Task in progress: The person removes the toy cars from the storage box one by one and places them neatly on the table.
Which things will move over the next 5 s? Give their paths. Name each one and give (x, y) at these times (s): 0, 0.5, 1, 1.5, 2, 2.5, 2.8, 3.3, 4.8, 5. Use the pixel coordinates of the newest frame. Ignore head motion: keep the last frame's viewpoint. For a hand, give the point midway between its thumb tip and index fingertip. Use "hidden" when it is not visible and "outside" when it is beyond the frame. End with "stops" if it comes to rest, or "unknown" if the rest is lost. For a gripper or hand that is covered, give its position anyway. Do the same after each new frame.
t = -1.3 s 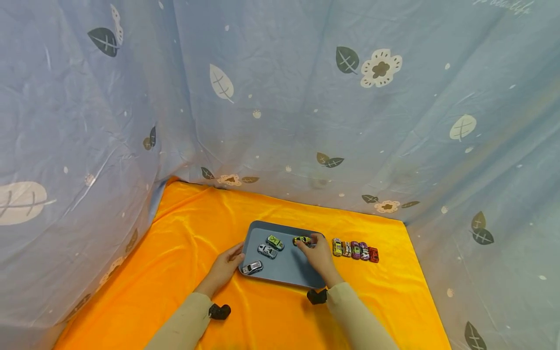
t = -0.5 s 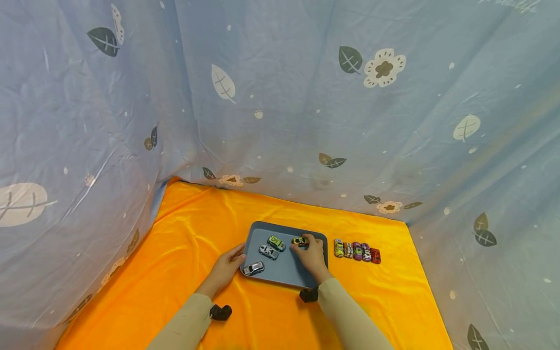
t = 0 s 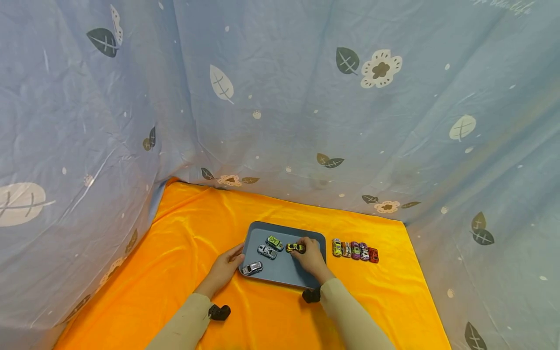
yellow and black toy car: (296, 248) (293, 251) (320, 238) (348, 253) (342, 259) (341, 263) (340, 263) (338, 264) hidden hidden
right hand: (296, 251) (294, 254) (319, 242) (348, 257) (346, 264) (343, 268) (342, 268) (341, 267) (330, 248) (317, 244)

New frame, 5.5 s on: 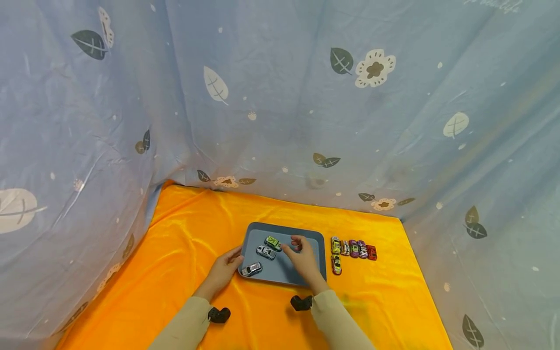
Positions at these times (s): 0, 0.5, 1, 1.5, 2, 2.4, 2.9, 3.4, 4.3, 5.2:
lime green toy car: (273, 243) (272, 242) (273, 241) (273, 241) (273, 239) (274, 240) (291, 239) (319, 243) (349, 259) (348, 261)
right hand: (288, 243) (279, 240) (275, 243) (275, 245) (275, 245) (277, 245) (294, 245) (322, 249) (354, 264) (354, 266)

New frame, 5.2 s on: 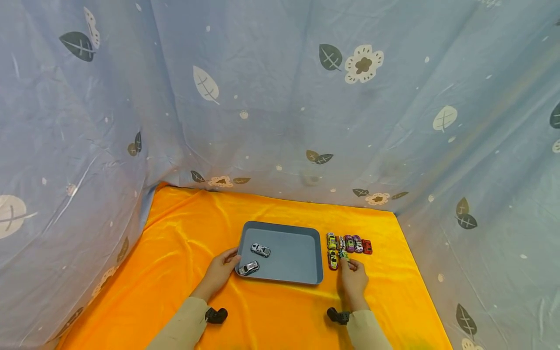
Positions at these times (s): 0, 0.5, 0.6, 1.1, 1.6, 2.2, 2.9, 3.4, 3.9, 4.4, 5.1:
right hand: (350, 261) (347, 261) (347, 261) (348, 261) (354, 258) (322, 250) (301, 250) (287, 252) (274, 251) (266, 249) (264, 253)

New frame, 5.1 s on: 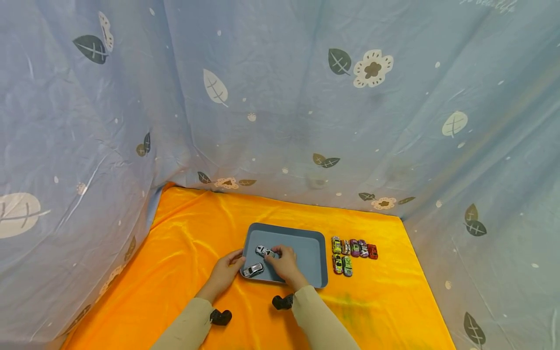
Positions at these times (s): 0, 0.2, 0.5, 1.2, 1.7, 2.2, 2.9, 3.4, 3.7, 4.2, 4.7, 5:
pale blue and white toy car: (265, 252) (265, 252) (265, 251) (290, 242) (329, 248) (349, 255) (362, 264) (360, 264) stops
right hand: (269, 255) (268, 256) (268, 256) (292, 247) (332, 253) (353, 262) (365, 271) (363, 270) (363, 270) (362, 270) (364, 265) (354, 258)

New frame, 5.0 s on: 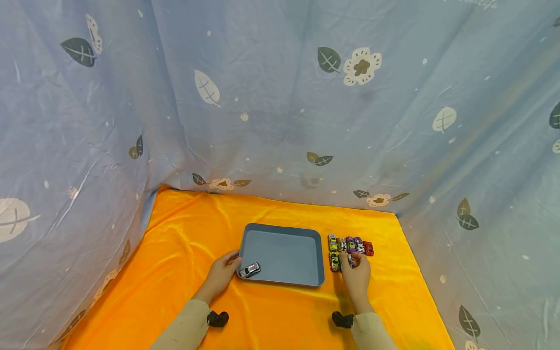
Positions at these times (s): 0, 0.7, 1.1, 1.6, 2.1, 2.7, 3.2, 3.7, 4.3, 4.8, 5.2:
silver and black toy car: (250, 270) (250, 270) (250, 270) (250, 270) (250, 270) (249, 273) (250, 271) (262, 258) (297, 243) (319, 244) (344, 249)
right hand: (349, 255) (311, 250) (297, 251) (270, 259) (255, 264) (254, 274) (255, 272) (265, 262) (300, 246) (323, 247) (349, 253)

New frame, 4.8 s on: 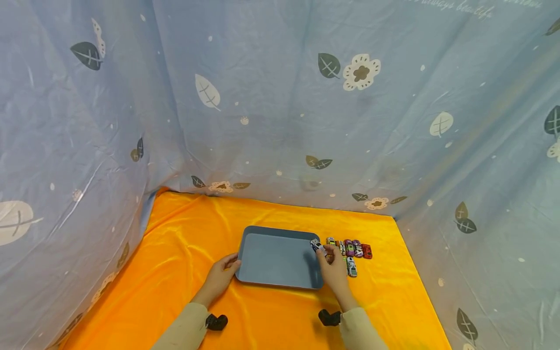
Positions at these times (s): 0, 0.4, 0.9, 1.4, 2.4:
silver and black toy car: (318, 247) (343, 251) (361, 258) (366, 263) (361, 264)
right hand: (322, 250) (348, 256) (366, 262) (374, 267) (367, 270)

